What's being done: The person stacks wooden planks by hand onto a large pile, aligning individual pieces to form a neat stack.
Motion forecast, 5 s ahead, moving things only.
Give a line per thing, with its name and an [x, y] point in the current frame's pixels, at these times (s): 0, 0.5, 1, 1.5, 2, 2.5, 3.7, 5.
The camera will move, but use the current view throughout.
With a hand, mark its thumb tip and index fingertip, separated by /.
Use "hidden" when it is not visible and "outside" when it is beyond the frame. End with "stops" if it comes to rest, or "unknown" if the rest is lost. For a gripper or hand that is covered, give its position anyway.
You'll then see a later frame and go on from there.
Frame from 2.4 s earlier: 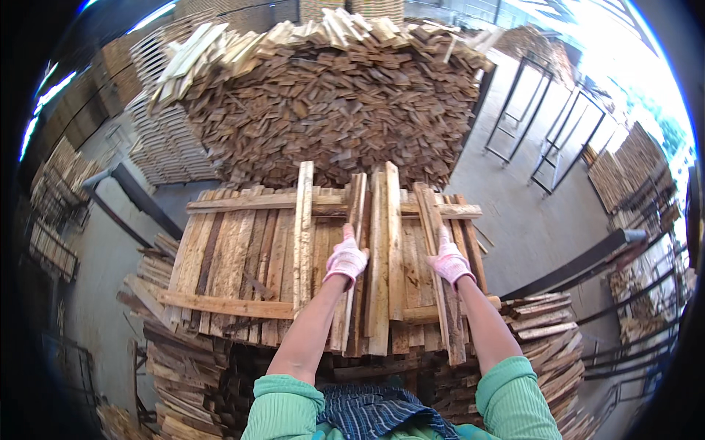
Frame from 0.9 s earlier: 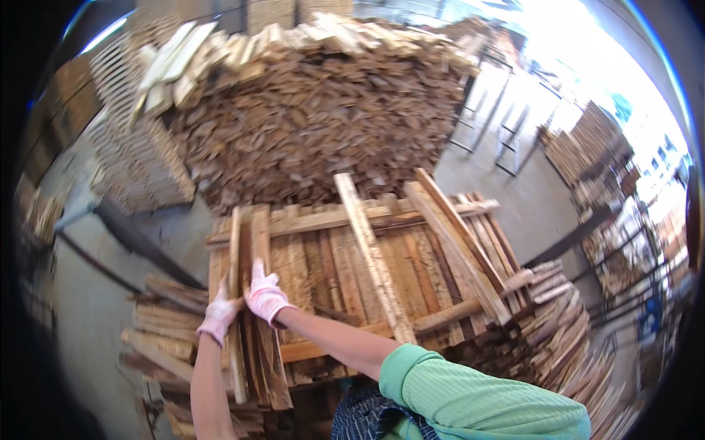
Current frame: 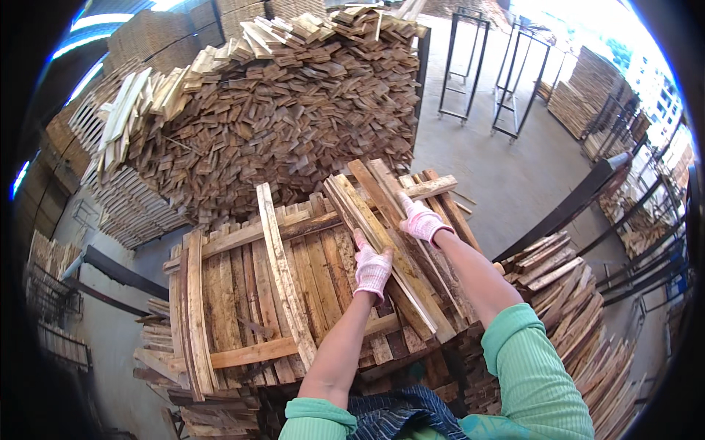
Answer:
pale wooden plank: [283, 275] [283, 275] [283, 275] [283, 275] [289, 280] [411, 273] hidden hidden
bunch of tan planks: [380, 255] [269, 304] [160, 324] [175, 321] [174, 319] hidden hidden hidden
bunch of brown slats: [421, 240] [411, 229] [228, 308] [202, 325] [193, 323] stops
bundle of mixed wooden planks: hidden hidden hidden hidden hidden hidden [576, 395] [550, 379]
left hand: [388, 252]/[353, 233] [287, 303]/[258, 269] [170, 320]/[155, 296] [168, 311]/[169, 308] [169, 314]/[166, 306] [209, 289]/[201, 269] [572, 400]/[558, 385] [530, 381]/[518, 380]
right hand: [404, 223]/[402, 191] [389, 223]/[386, 192] [226, 288]/[231, 251] [190, 307]/[207, 276] [276, 282]/[274, 255] [383, 261]/[388, 254] [544, 430]/[548, 435] [535, 407]/[533, 406]

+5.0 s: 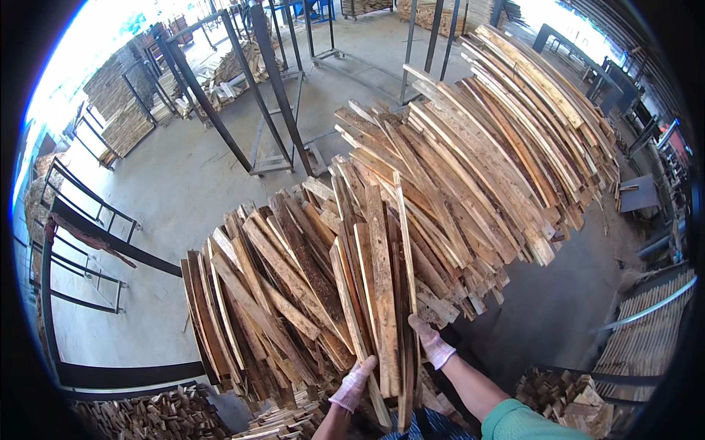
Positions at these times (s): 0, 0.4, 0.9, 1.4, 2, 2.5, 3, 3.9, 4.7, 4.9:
bundle of mixed wooden planks: [377, 297] [369, 330] [346, 361] outside outside outside outside hidden hidden hidden
left hand: [374, 358]/[374, 354] [366, 394]/[350, 376] [363, 426]/[329, 401] outside unknown
right hand: [418, 322]/[417, 309] [413, 344]/[401, 334] [390, 358]/[377, 352] outside unknown

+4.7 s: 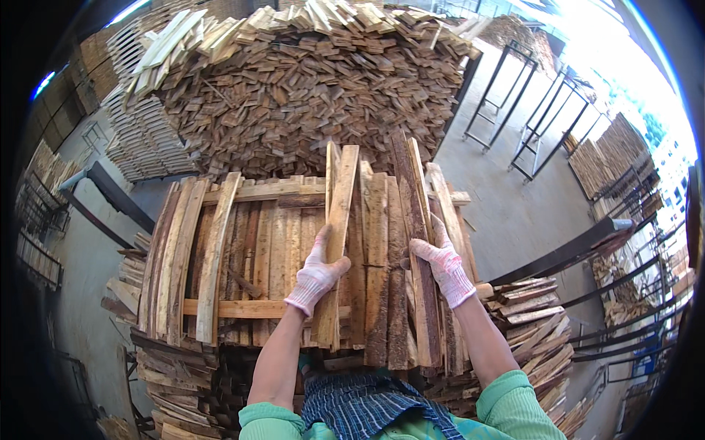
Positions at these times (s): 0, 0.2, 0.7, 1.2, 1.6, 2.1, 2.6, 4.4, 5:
light tan plank: [215, 256] [215, 256] [215, 256] [215, 261] [186, 260] stops
pair of tan planks: [335, 244] [272, 253] [263, 257] [246, 262] [208, 260] stops
dark bark-edged plank: [416, 247] [373, 242] [353, 236] [353, 236] [353, 236] [352, 247] [336, 244] [240, 262] [228, 260]
reddish brown plank: hidden hidden [368, 247] [368, 247] [368, 247] [383, 262] [438, 217] [424, 268] [439, 271]
left hand: [343, 262]/[324, 226] [279, 275]/[259, 240] [269, 274]/[253, 248] [155, 273]/[151, 270] [149, 270]/[140, 256] [370, 267]/[352, 238] [347, 257]/[328, 228] [254, 269]/[235, 241] [235, 278]/[215, 250]
right hand: [410, 241]/[424, 214] [355, 240]/[371, 208] [278, 245]/[295, 222] [238, 250]/[248, 225] [258, 245]/[271, 212] [377, 254]/[405, 221] [427, 221]/[442, 181] [412, 254]/[422, 225] [435, 278]/[448, 241]

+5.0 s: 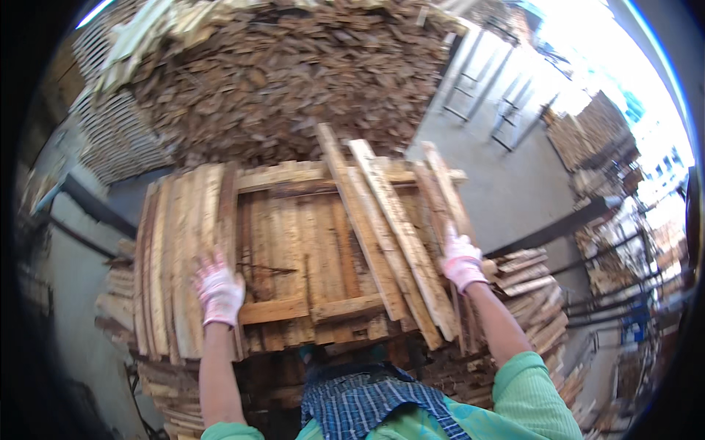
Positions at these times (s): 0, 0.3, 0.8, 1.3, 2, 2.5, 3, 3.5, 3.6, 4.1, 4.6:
reddish brown plank: [449, 253] [418, 220] [272, 250] [323, 236] [446, 226] [406, 239] [380, 243] [299, 259] [299, 259] [265, 266] [299, 256]
pale yellow plank: [397, 255] [397, 255] [397, 255] [397, 255] [397, 255] [393, 225] [366, 235] [291, 252] [288, 251] [262, 255] [279, 258]
long tapered plank: [360, 220] [360, 220] [360, 220] [360, 220] [358, 222] [369, 238] [351, 241] [371, 222] stops
whitish wooden plank: [404, 236] [404, 236] [404, 236] [404, 236] [451, 238] [447, 229] stops
left hand: [237, 277]/[212, 249] [245, 274]/[221, 244] [138, 282]/[132, 282] [139, 286]/[138, 283] [391, 252]/[375, 232] [397, 237]/[376, 212] [352, 216]/[340, 197] [164, 254]/[153, 241] [139, 282]/[132, 276] [144, 282]/[144, 281] [149, 284]/[137, 272]
right hand: [443, 259]/[454, 222] [424, 244]/[434, 193] [259, 239]/[274, 208] [313, 242]/[327, 227] [437, 232]/[448, 201] [397, 230]/[404, 207] [363, 238]/[381, 201] [285, 255]/[306, 219] [276, 252]/[295, 219] [257, 255]/[272, 225] [285, 237]/[301, 235]

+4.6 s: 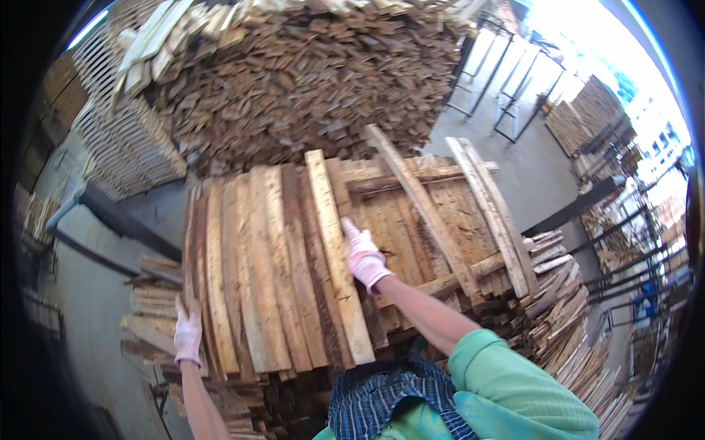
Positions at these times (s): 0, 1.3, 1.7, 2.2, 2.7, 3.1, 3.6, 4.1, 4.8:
pale yellow plank: [337, 258] hidden hidden hidden hidden hidden hidden [320, 253] [320, 253]
bundle of rough wooden planks: hidden [536, 314] [536, 314] [533, 310] [534, 311] [536, 313] [522, 308] [544, 318] [442, 219]
left hand: [190, 309]/[172, 299] [567, 292]/[581, 281] [546, 339]/[540, 327] [528, 303]/[528, 285] [544, 304]/[537, 287] [545, 315]/[539, 295] [530, 316]/[513, 308] [554, 326]/[543, 305] [474, 234]/[432, 209]
right hand: [340, 237]/[351, 234] [547, 297]/[547, 289] [548, 339]/[549, 344] [552, 329]/[549, 347] [552, 327]/[543, 344] [549, 316]/[545, 331] [542, 328]/[540, 328] [566, 329]/[551, 323] [486, 228]/[479, 211]

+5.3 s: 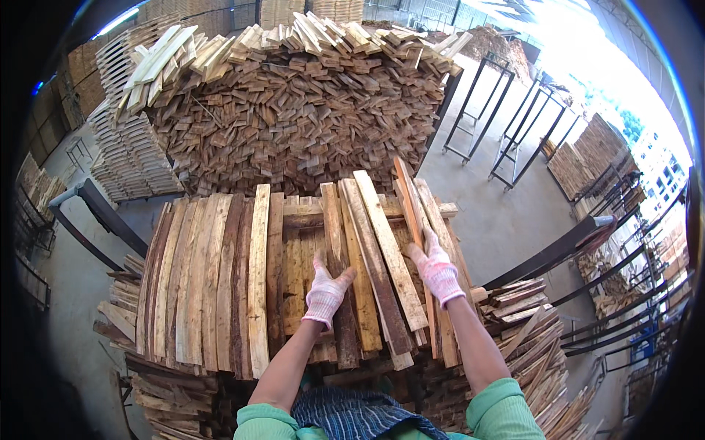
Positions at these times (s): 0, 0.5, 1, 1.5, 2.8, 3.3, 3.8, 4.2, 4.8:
orange-brown plank: [420, 247] [364, 255] [324, 258] [288, 268] [289, 258] stops
golden yellow plank: hidden hidden hidden [354, 263] [354, 263] [340, 259] [319, 276] [306, 275] [310, 278]
speckled pale plank: hidden hidden hidden [376, 283] [376, 283] [376, 283] [365, 277] [344, 270] [324, 283]
left hand: [350, 270]/[317, 250] [284, 288]/[260, 262] [283, 290]/[271, 275] [274, 299]/[269, 275] [339, 263]/[318, 246] [349, 268]/[316, 235] [332, 285]/[318, 252] [316, 279]/[295, 255] [313, 264]/[302, 243]
right hand: [406, 248]/[419, 228] [363, 262]/[370, 234] [332, 260]/[343, 221] [290, 280]/[297, 259] [360, 263]/[379, 245] [382, 263]/[390, 245] [363, 281]/[379, 246] [332, 278]/[350, 251] [391, 267]/[390, 247]

